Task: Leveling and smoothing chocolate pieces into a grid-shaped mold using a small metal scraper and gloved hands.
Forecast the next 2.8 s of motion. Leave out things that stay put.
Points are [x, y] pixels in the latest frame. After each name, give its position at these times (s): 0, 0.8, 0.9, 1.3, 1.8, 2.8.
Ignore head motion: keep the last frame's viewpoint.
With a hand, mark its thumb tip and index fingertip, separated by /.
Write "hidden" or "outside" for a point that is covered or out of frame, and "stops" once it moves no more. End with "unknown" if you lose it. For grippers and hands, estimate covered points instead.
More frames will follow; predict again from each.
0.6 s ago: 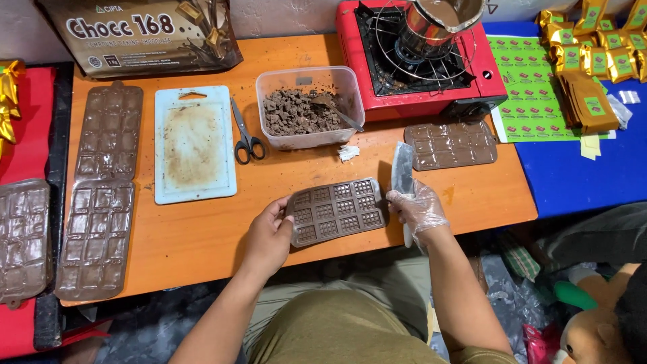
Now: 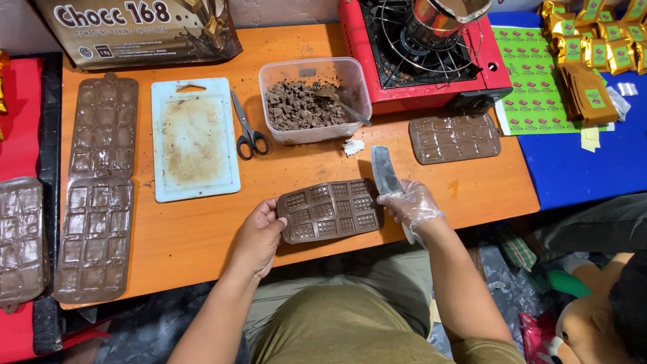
brown grid-patterned chocolate mold: [331, 210] [324, 217] [324, 217] [324, 215] [311, 132] [300, 66]
small metal scraper: [388, 180] [379, 181] [381, 180] [387, 173] [392, 84] [344, 104]
left hand: [286, 223]/[287, 198] [275, 223]/[280, 200] [274, 223]/[279, 200] [272, 221]/[275, 196] [243, 135]/[245, 104] [252, 77]/[247, 85]
right hand: [376, 199]/[383, 198] [371, 203]/[374, 194] [373, 204]/[375, 195] [378, 201]/[383, 192] [380, 118]/[383, 104] [366, 98]/[362, 90]

